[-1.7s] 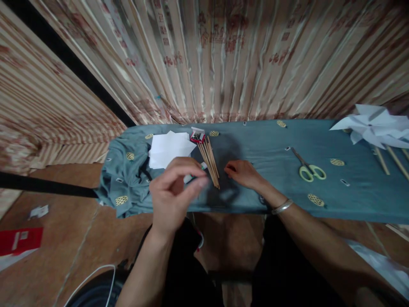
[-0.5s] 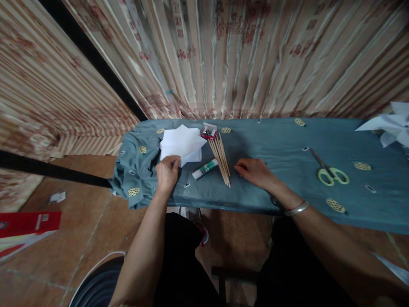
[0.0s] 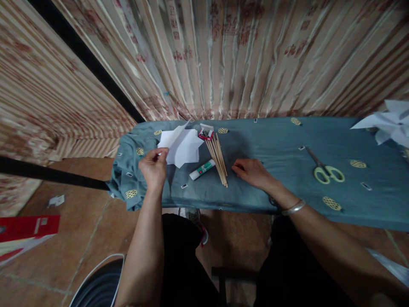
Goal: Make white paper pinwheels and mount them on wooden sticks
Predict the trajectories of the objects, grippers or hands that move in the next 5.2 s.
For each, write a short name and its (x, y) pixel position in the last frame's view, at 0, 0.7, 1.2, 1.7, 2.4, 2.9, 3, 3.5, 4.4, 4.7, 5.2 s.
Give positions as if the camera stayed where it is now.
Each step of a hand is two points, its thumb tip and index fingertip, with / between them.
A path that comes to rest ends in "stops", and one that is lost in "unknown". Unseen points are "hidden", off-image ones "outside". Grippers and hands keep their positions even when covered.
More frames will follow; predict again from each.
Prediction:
white square paper sheet: (175, 139) (274, 168) (282, 175) (281, 174) (278, 171) (272, 171) (272, 171) (270, 171) (278, 175) stops
left hand: (166, 150)/(167, 151) (259, 195)/(262, 192) (272, 196)/(273, 195) (269, 183)/(268, 173) (269, 188)/(276, 177) (279, 210)/(280, 187) (279, 210)/(280, 187) (276, 210)/(280, 188) (264, 206)/(271, 186) (266, 206)/(275, 186) (270, 205)/(279, 190)
right hand: (233, 167)/(233, 172) (290, 160)/(271, 166) (294, 171)/(290, 163) (281, 186)/(273, 185) (282, 168)/(278, 159) (281, 169)/(277, 161) (281, 169)/(277, 161) (279, 178)/(276, 164) (313, 187)/(302, 184) (303, 181)/(306, 184) (302, 176)/(303, 168)

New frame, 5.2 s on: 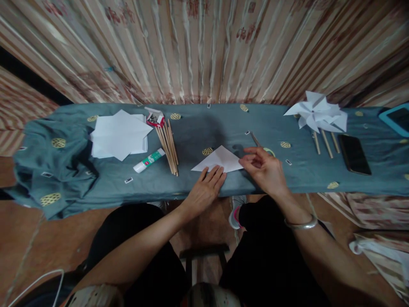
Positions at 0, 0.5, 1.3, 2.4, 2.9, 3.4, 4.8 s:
white square paper sheet: (220, 159) (213, 159) (210, 158) (208, 158) (209, 157) (209, 157) (211, 161)
left hand: (218, 190)/(225, 175) (218, 190)/(225, 178) (200, 196)/(207, 183) (198, 196)/(205, 185) (198, 196)/(205, 185) (198, 193)/(204, 182) (202, 191)/(202, 172)
right hand: (238, 161)/(241, 153) (216, 164)/(215, 164) (202, 172)/(199, 173) (202, 175)/(198, 177) (201, 176)/(196, 176) (202, 175)/(197, 175) (218, 171)/(223, 151)

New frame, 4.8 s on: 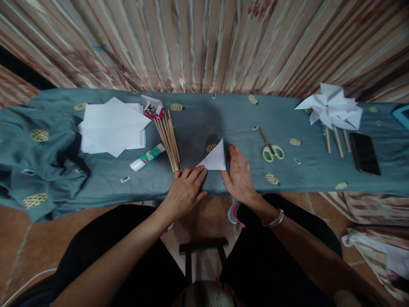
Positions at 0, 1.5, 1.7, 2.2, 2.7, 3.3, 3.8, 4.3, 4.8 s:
right hand: (223, 170)/(229, 147) (223, 163)/(218, 162) (221, 164)/(220, 150) (222, 154)/(223, 138) (223, 143)/(223, 137) (223, 153)/(224, 136) (224, 143)/(224, 134) (215, 158)/(229, 130) (208, 167)/(221, 135)

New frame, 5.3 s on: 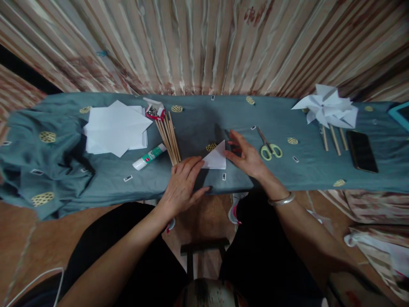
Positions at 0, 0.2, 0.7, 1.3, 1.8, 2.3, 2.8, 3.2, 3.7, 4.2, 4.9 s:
white square paper sheet: (216, 159) (215, 159) (225, 142) (224, 150) (226, 150) (216, 148) (212, 148) (212, 146) (220, 142) (217, 139) (215, 133)
left hand: (208, 187)/(205, 163) (204, 176)/(201, 153) (201, 150)/(201, 145) (212, 150)/(207, 143) (219, 158)/(215, 147) (207, 159)/(208, 150) (214, 150)/(212, 151) (211, 146)/(209, 150) (205, 142)/(200, 146) (201, 144)/(196, 144) (216, 146)/(213, 147)
right hand: (221, 155)/(228, 130) (213, 168)/(219, 138) (231, 143)/(228, 148) (230, 147)/(228, 148) (234, 142)/(232, 141) (220, 144)/(219, 141) (219, 147)/(217, 138) (218, 152)/(217, 143) (245, 138)/(242, 142) (268, 152)/(267, 144) (262, 153)/(263, 147)

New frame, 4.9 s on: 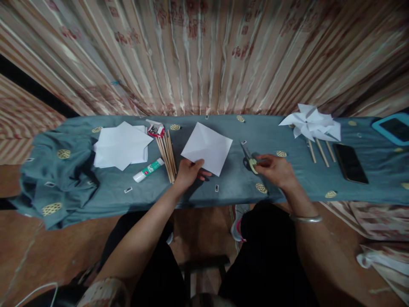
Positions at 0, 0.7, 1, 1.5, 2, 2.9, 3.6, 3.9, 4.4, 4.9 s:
white square paper sheet: (207, 148) (180, 121) (188, 127) (192, 129) (194, 130) (192, 129) (195, 135) (195, 134) (196, 134) (199, 136)
green-handled scissors: (251, 160) (213, 171) stops
left hand: (208, 160)/(206, 161) (184, 141)/(182, 144) (190, 145)/(188, 148) (192, 148)/(191, 149) (193, 148)/(192, 150) (192, 148)/(191, 151) (198, 153)/(195, 153) (198, 153)/(195, 154) (198, 154)/(195, 153) (200, 156)/(197, 155)
right hand: (252, 166)/(253, 160) (214, 180)/(209, 176) (213, 177)/(207, 174) stops

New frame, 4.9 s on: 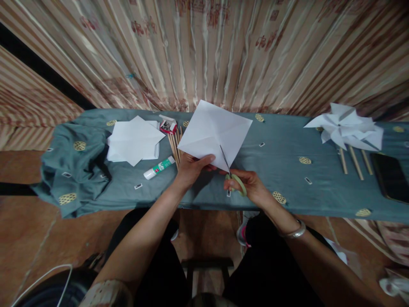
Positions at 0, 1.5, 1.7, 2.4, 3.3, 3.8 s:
white square paper sheet: (215, 135) (217, 136) (216, 136) (216, 137) (228, 152) (237, 147)
green-handled scissors: (231, 173) (230, 171) (230, 171) (230, 171) (273, 150) (268, 153)
left hand: (215, 157)/(211, 156) (218, 159)/(213, 159) (218, 158)/(213, 159) (218, 159)/(213, 160) (211, 164)/(209, 163) (192, 143)/(207, 146)
right hand: (226, 182)/(219, 178) (225, 181)/(219, 179) (224, 180)/(220, 180) (223, 183)/(221, 181) (274, 149)/(255, 151) (253, 152)/(254, 152)

